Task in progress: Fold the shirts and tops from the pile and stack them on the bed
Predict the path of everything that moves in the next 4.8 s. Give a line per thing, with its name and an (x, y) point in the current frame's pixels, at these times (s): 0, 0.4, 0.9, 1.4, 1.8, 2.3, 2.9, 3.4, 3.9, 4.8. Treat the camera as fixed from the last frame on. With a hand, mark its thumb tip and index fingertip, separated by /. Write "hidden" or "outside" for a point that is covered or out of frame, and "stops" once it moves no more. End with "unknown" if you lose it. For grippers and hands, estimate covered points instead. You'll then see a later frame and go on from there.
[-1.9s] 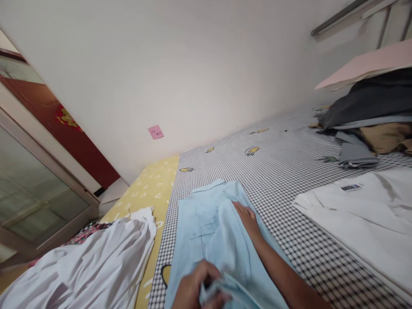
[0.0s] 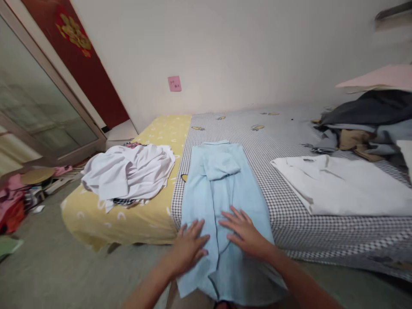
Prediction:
light blue collared shirt: (222, 206) (222, 206) (222, 206) (222, 198) (222, 184) (223, 180) (217, 182) (217, 182) (217, 182) (219, 213)
left hand: (200, 252)/(210, 239) outside/(176, 302) (176, 243)/(191, 235) unknown
right hand: (229, 234)/(220, 223) (305, 276)/(296, 265) (283, 249)/(265, 232) (252, 245)/(248, 247) (251, 187)/(247, 183) (248, 175)/(248, 174) unknown

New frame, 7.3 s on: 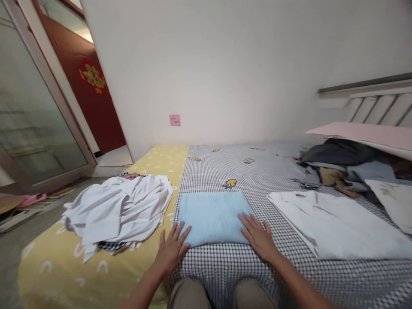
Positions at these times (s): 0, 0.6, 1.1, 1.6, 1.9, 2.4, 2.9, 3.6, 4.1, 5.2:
light blue collared shirt: (214, 218) (214, 218) (214, 218) (206, 212) (193, 215) (223, 202) (226, 226) (225, 230) stops
left hand: (187, 241)/(192, 227) (175, 261)/(177, 240) unknown
right hand: (243, 227)/(238, 215) (213, 247)/(193, 223) (192, 231)/(187, 226) (197, 204)/(192, 199) (197, 193)/(197, 188) (250, 208)/(251, 203) (269, 239)/(277, 234) (241, 219)/(240, 208) stops

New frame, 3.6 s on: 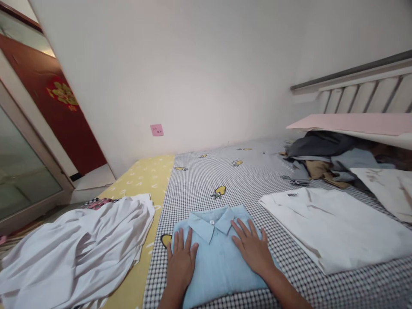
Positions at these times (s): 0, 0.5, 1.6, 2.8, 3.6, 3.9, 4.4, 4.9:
light blue collared shirt: (219, 256) (219, 256) (219, 256) (219, 256) (213, 248) (257, 213) (334, 208) (324, 221)
left hand: (195, 245)/(191, 231) (195, 247)/(190, 231) (195, 244)/(189, 230) (175, 251)/(168, 249) (189, 234)/(183, 231) (231, 200)/(222, 195) (306, 208)/(291, 201) (297, 217)/(277, 208)
right hand: (234, 236)/(232, 222) (238, 235)/(235, 224) (235, 235)/(234, 223) (258, 239)/(261, 233) (253, 230)/(245, 221) (294, 194)/(287, 186) (384, 192)/(380, 185) (386, 201)/(397, 193)

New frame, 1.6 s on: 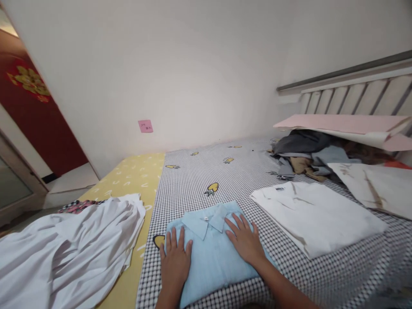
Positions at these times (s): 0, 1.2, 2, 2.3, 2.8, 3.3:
light blue collared shirt: (211, 253) (211, 253) (208, 245) (250, 208) (316, 200) (306, 212)
left hand: (188, 243)/(181, 229) (168, 253)/(160, 251) (182, 233)/(176, 231) (225, 197)/(216, 192) (292, 201)/(279, 195) (284, 210)/(265, 202)
right hand: (228, 231)/(226, 219) (249, 233)/(251, 227) (245, 225)/(238, 217) (282, 188)/(276, 181) (354, 184)/(351, 178) (355, 192)/(363, 184)

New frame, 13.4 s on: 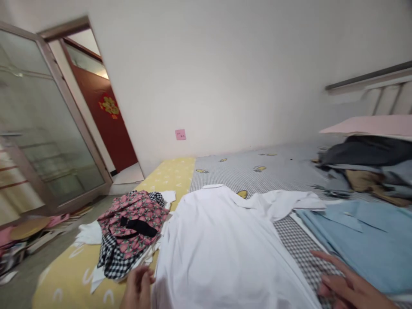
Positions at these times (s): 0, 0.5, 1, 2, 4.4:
white long-sleeved shirt: (222, 251) (222, 233) (236, 236) (231, 250) (231, 250)
left hand: (147, 270)/(143, 271) (176, 204)/(176, 207) (178, 196)/(177, 199) (210, 200)/(211, 191) outside
right hand: (314, 265)/(305, 250) (256, 203)/(256, 203) (280, 187)/(280, 189) (239, 201)/(235, 191) unknown

